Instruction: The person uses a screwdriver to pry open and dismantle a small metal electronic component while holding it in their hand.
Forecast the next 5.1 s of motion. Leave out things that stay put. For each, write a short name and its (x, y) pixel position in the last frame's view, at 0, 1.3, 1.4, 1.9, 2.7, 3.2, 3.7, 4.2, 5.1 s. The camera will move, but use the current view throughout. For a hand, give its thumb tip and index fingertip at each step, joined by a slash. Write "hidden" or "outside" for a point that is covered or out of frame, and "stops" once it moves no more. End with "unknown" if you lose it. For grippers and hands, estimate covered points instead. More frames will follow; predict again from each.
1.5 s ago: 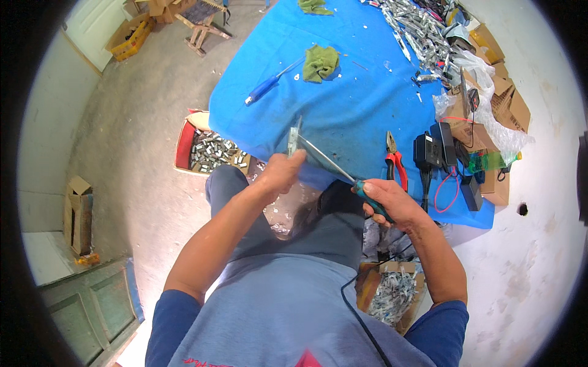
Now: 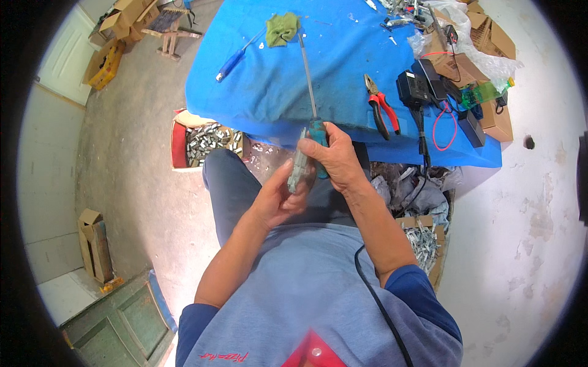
teal-handled screwdriver: (313, 112) (311, 106) (311, 106) (317, 103) (351, 137) (367, 162) (364, 160) (371, 148) (371, 145)
small silver metal component: (299, 165) (300, 152) (297, 154) (296, 149) (300, 122) (311, 113) stops
left hand: (286, 160)/(312, 174) (288, 148)/(311, 164) (284, 148)/(310, 163) (278, 147)/(294, 171) (281, 123)/(291, 145) (294, 115)/(300, 138) (299, 115)/(304, 139) (302, 115)/(303, 142) (303, 115)/(302, 144)
right hand: (302, 141)/(306, 136) (303, 130)/(301, 128) (301, 129)/(303, 128) (303, 125)/(307, 124) (360, 162)/(357, 151) (384, 191)/(384, 167) (382, 185)/(380, 163) (394, 171)/(387, 150) (398, 167)/(390, 147)

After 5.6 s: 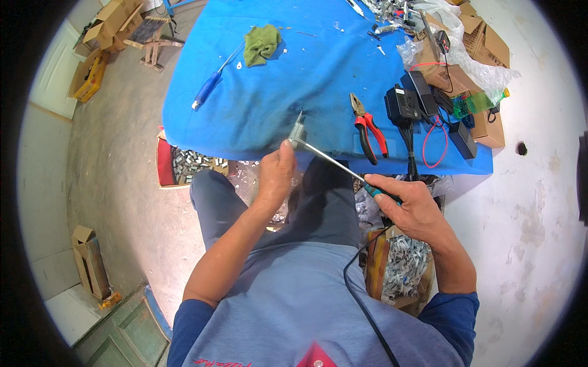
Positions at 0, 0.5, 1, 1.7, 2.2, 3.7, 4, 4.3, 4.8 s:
teal-handled screwdriver: (355, 174) (355, 170) (356, 170) (348, 182) (345, 186) (345, 183) (348, 185) (348, 184) (352, 181)
right hand: (380, 198)/(372, 178) (379, 190)/(366, 175) (379, 190)/(366, 170) (368, 196)/(356, 185) (365, 209)/(354, 187) (355, 203)/(356, 189) (360, 204)/(355, 192) (361, 203)/(356, 200) (369, 199)/(362, 199)

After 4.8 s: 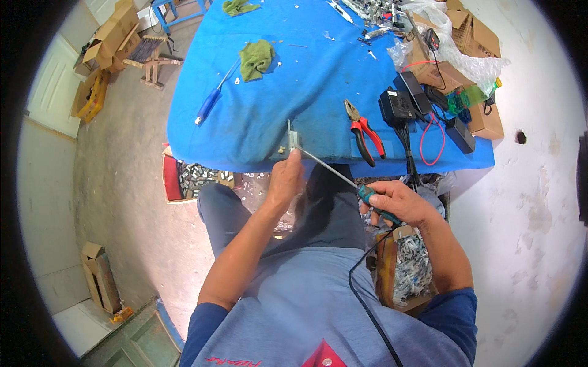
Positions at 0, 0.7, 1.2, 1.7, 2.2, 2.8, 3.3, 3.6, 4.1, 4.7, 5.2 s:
teal-handled screwdriver: (352, 183) (348, 185) (346, 178) (348, 187) (347, 184) (360, 184) (352, 132) (321, 102) (300, 100) (238, 96) (327, 118)
small silver metal component: (293, 140) (295, 140) (298, 137) (296, 138) (297, 139) (308, 147) (305, 149) (305, 150) (305, 149) (288, 125) (284, 123)
left hand: (294, 149)/(296, 176) (294, 148)/(294, 175) (297, 145)/(296, 173) (295, 145)/(293, 173) (299, 146)/(295, 173) (307, 157)/(306, 179) (310, 162)/(304, 179) (311, 164)/(301, 179) (314, 160)/(309, 183) (246, 157)/(251, 175) (250, 136)/(248, 155)
right hand: (369, 200)/(363, 201) (366, 196)/(356, 192) (359, 201)/(357, 179) (362, 198)/(353, 193) (360, 194)/(350, 189) (375, 202)/(369, 192) (348, 166)/(350, 161) (314, 127)/(318, 123) (301, 127)/(300, 117) (260, 108)/(255, 96) (332, 143)/(328, 135)

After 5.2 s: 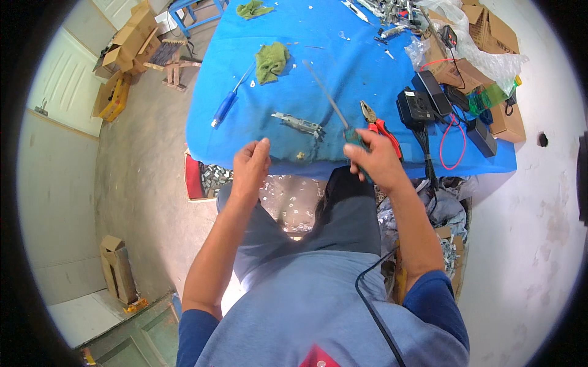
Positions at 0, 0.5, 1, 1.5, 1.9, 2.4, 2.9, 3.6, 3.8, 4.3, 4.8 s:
teal-handled screwdriver: (343, 119) (346, 187) (345, 107) (299, 109) (289, 100) (290, 106) (303, 89) (349, 165) (346, 163) (343, 156) (342, 145)
small silver metal component: (300, 124) (300, 124) (303, 131) (298, 128) (296, 120) (298, 122) (302, 118) (303, 117) (302, 118) (297, 116) (292, 112)
left hand: (265, 138)/(264, 156) (262, 98)/(255, 112) (279, 113)/(266, 121) (279, 119)/(268, 125) (282, 126)/(271, 129) (285, 129)/(274, 132) (288, 130)/(277, 135) (292, 133)/(280, 136) stops
right hand: (347, 145)/(344, 136) (356, 213)/(350, 194) (339, 146)/(351, 123) (315, 131)/(313, 109) (316, 117)/(305, 99) (323, 121)/(309, 103) (323, 111)/(318, 92) (373, 194)/(371, 171) (369, 189)/(366, 166) (369, 179)/(362, 161) (371, 157)/(360, 151)

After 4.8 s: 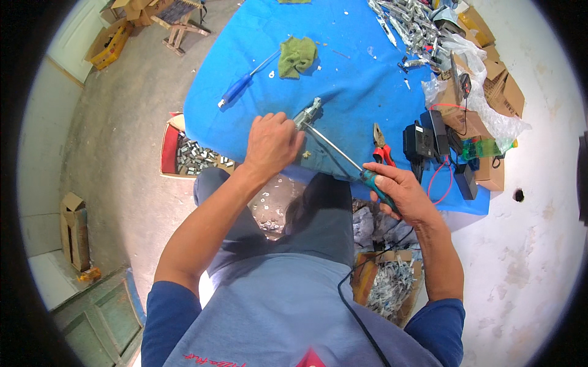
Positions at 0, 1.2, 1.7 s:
teal-handled screwdriver: (356, 165) (344, 115) (332, 131)
small silver metal component: (307, 115) (295, 134) (323, 201)
left hand: (302, 134)/(290, 136) (292, 153)/(282, 165) (306, 210)/(301, 224)
right hand: (376, 182)/(364, 172) (327, 130)/(341, 119) (332, 190)/(330, 169)

